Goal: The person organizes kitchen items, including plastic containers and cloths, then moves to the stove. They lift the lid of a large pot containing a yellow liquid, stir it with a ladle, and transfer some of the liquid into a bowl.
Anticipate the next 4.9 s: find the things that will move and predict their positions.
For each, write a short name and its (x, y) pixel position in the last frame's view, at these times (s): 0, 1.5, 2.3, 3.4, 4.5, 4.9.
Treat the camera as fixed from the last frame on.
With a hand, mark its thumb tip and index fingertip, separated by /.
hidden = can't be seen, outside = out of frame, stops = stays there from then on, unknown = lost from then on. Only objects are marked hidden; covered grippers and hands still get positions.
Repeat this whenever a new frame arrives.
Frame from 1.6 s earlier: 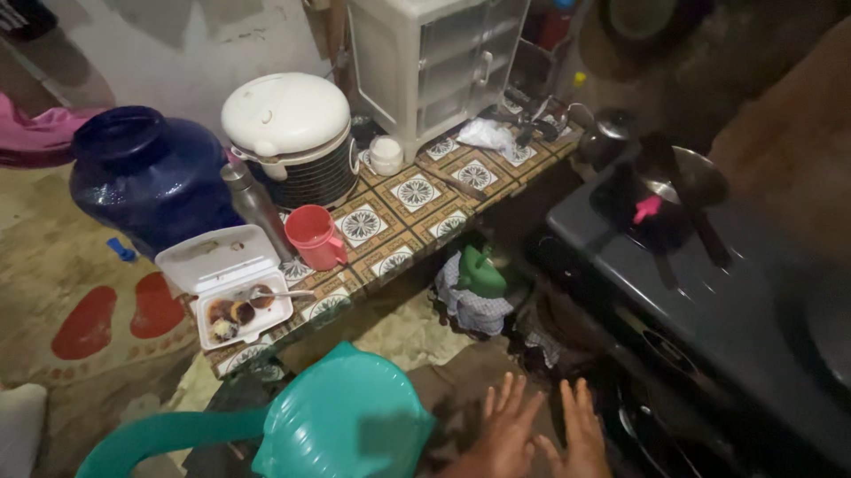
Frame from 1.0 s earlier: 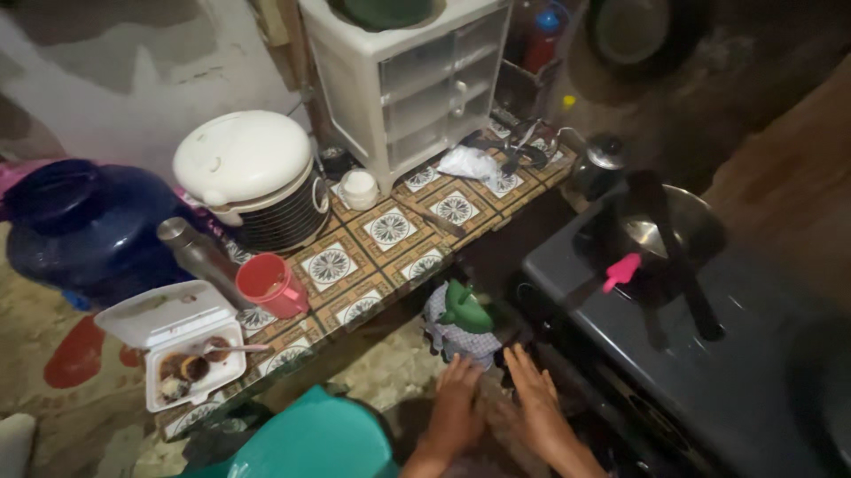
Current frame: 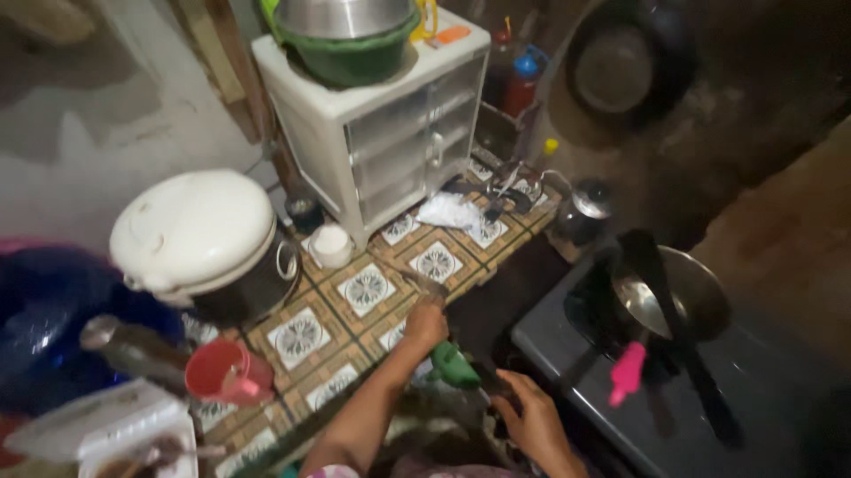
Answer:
kitchen knife: (416, 278) (462, 269) (459, 96) (427, 69) stops
small crumpled clear plastic bag: (449, 211) (449, 211) (449, 211) (449, 211) (442, 231) (442, 227)
left hand: (443, 317)/(442, 302) (447, 262)/(457, 248) (372, 170)/(364, 132) (376, 159)/(372, 132) (375, 177)/(371, 149) (409, 234)/(419, 227)
right hand: (495, 399)/(501, 369) (478, 292)/(484, 281) (486, 120)/(494, 116) (487, 170)/(484, 173) (449, 237)/(462, 233) (448, 239)/(456, 244)

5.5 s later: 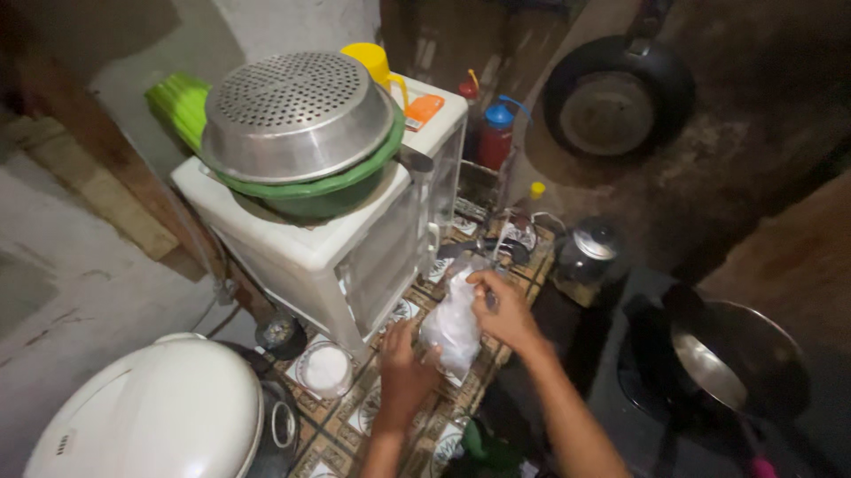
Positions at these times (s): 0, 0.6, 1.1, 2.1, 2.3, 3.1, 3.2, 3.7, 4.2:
small crumpled clear plastic bag: (455, 323) outside outside outside outside outside outside hidden hidden
left hand: (439, 350)/(416, 319) (497, 463)/(489, 381) outside/(516, 446) outside outside/(507, 445) outside outside unknown
right hand: (481, 297)/(474, 283) (526, 471)/(534, 394) outside outside outside outside outside unknown

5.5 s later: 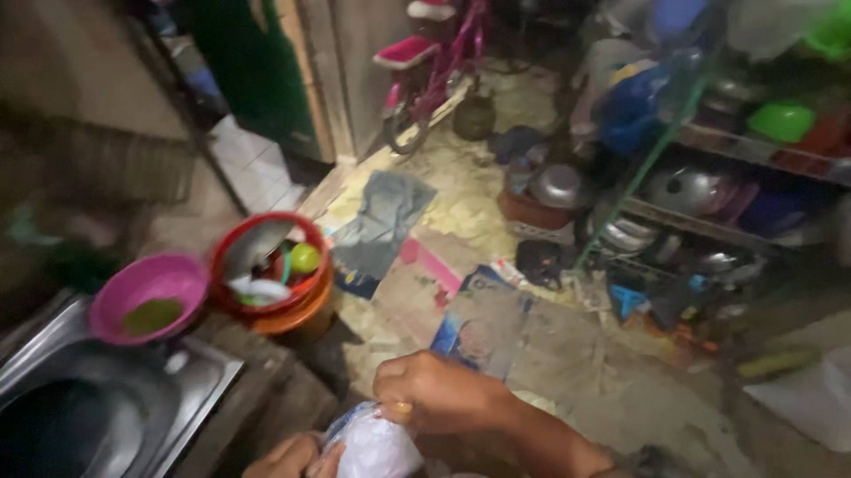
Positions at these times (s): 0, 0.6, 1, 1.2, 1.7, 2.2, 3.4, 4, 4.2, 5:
small crumpled clear plastic bag: (372, 445) (492, 272) (461, 220) (447, 195) (483, 122) (539, 69) (657, 71) (661, 93) (664, 103) (649, 108)
clear carrier bag of plastic lids: hidden (584, 105) (584, 105) (584, 105) (584, 105) (584, 105) (606, 84) (605, 130) (606, 125) (615, 93)
left hand: (335, 443)/(312, 463) (457, 289)/(457, 280) (434, 233)/(438, 231) (422, 215)/(420, 203) (460, 149)/(461, 145) (510, 86)/(510, 78) (602, 54)/(607, 49) (621, 96)/(632, 93) (620, 94)/(629, 92) (615, 73)/(624, 72)
right hand: (386, 419)/(401, 410) (509, 266)/(512, 258) (480, 192)/(483, 186) (462, 162)/(463, 153) (497, 96)/(497, 80) (548, 76)/(556, 80) (652, 77)/(675, 75) (639, 103)/(656, 95) (640, 110)/(651, 104) (641, 115)/(644, 114)

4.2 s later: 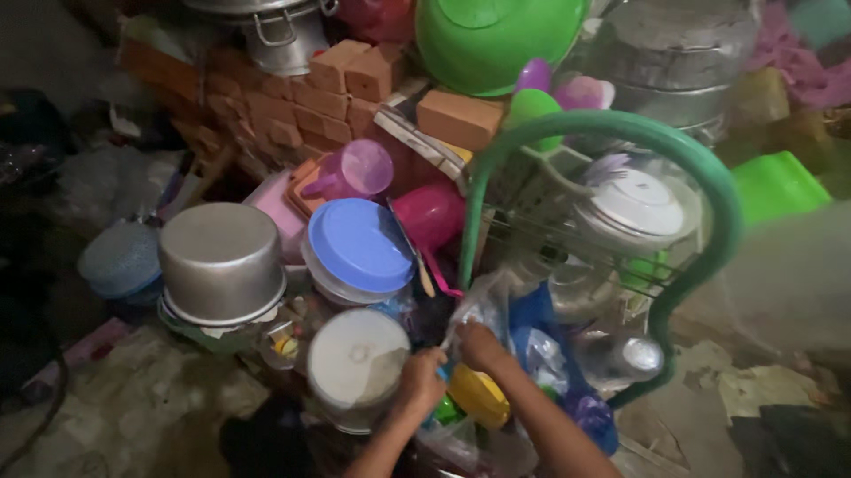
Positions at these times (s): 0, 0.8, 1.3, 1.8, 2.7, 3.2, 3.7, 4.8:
small crumpled clear plastic bag: (475, 315) (471, 337) (460, 350) (460, 350) (460, 350) hidden hidden hidden
mesh strainer with wooden handle: (410, 244) (410, 244) (410, 244) (410, 244) (410, 244) (409, 251) (381, 227) (270, 245)
clear carrier bag of plastic lids: (468, 412) (456, 399) (448, 416) stops
left hand: (438, 372)/(444, 359) (433, 390)/(439, 373) (403, 449)/(404, 434) (292, 453)/(288, 434) (222, 346)/(232, 335) (272, 344)/(281, 336) (337, 320)/(337, 294) (311, 302)/(308, 281)
right hand: (462, 346)/(457, 324) (471, 349)/(469, 342) (450, 410)/(452, 398) outside/(440, 456) (323, 350)/(337, 332) (439, 307)/(452, 301) (428, 280)/(425, 271) (313, 339)/(321, 299)

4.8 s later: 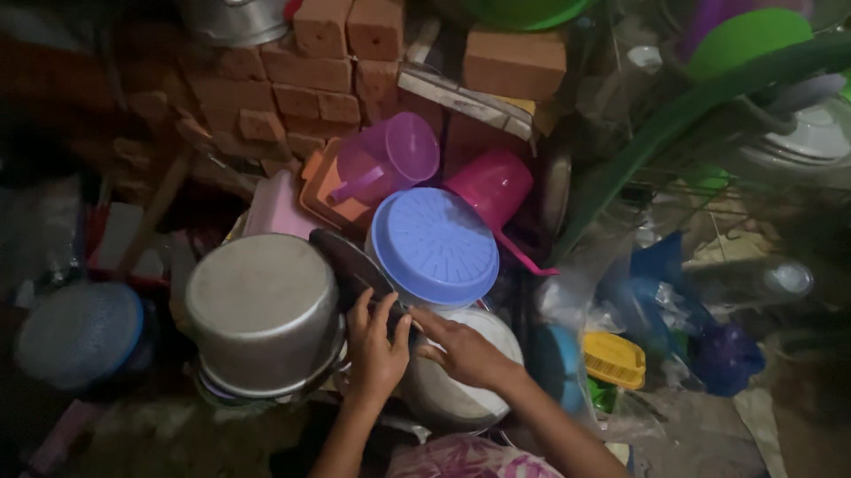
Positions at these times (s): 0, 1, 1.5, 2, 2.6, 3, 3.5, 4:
mesh strainer with wooden handle: (356, 272) (349, 299) (349, 299) hidden hidden hidden hidden hidden
pink plastic water dipper: (489, 189) (497, 192) (531, 193) (543, 234) (549, 242) (521, 310) (594, 292) (552, 299)
stack of bowls topped by a blue colander: (433, 248) (438, 255) (442, 241) (439, 237) (442, 237) (450, 242) (440, 249) (438, 251)
left hand: (408, 317)/(392, 293) (435, 309)/(383, 283) (402, 250)/(398, 260) (403, 249)/(405, 269) (408, 251)/(399, 272) (388, 257)/(395, 265) (372, 261)/(389, 265) (381, 270)/(389, 274)
right hand: (422, 356)/(414, 309) (529, 258)/(522, 250) (543, 270)/(545, 248) (551, 308)/(553, 294) (555, 316)/(556, 303) (577, 368)/(572, 352) (591, 381)/(595, 359) (575, 380)/(576, 361)

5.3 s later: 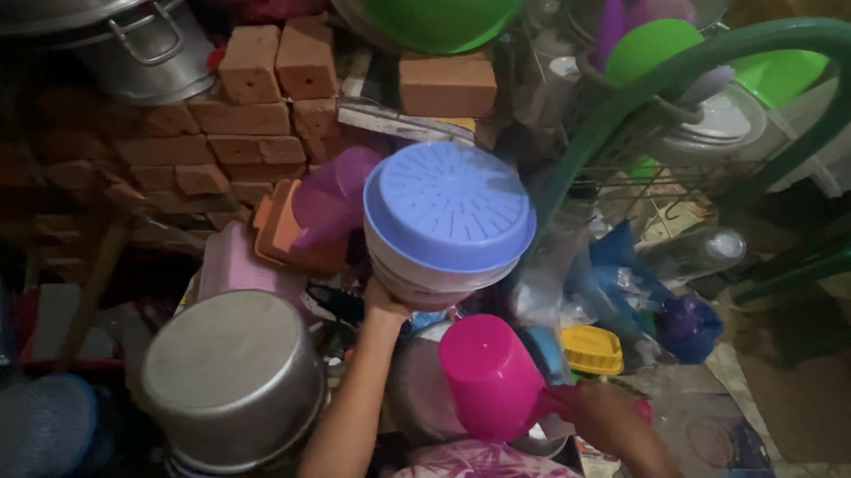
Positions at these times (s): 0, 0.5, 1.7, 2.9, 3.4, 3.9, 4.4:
pink plastic water dipper: (491, 376) (454, 341) (497, 429) hidden hidden hidden hidden
stack of bowls topped by a blue colander: (447, 222) (449, 222) (490, 323) (486, 332) (481, 330) (480, 327) (473, 317)
translucent purple pitcher: (332, 194) (332, 194) (332, 194) (358, 249) (235, 195) (242, 220) (267, 228)
left hand: (384, 261)/(402, 248) (372, 264)/(391, 249) (391, 324)/(403, 318) (366, 282)/(369, 280) (294, 250)/(304, 239) (308, 253)/(318, 242) (327, 248)/(332, 245)
right hand: (559, 406)/(543, 390) (501, 370)/(489, 349) (587, 312)/(542, 299) (556, 336)/(532, 327) (505, 299)/(489, 289) (509, 346)/(500, 330) (486, 388)/(479, 368)

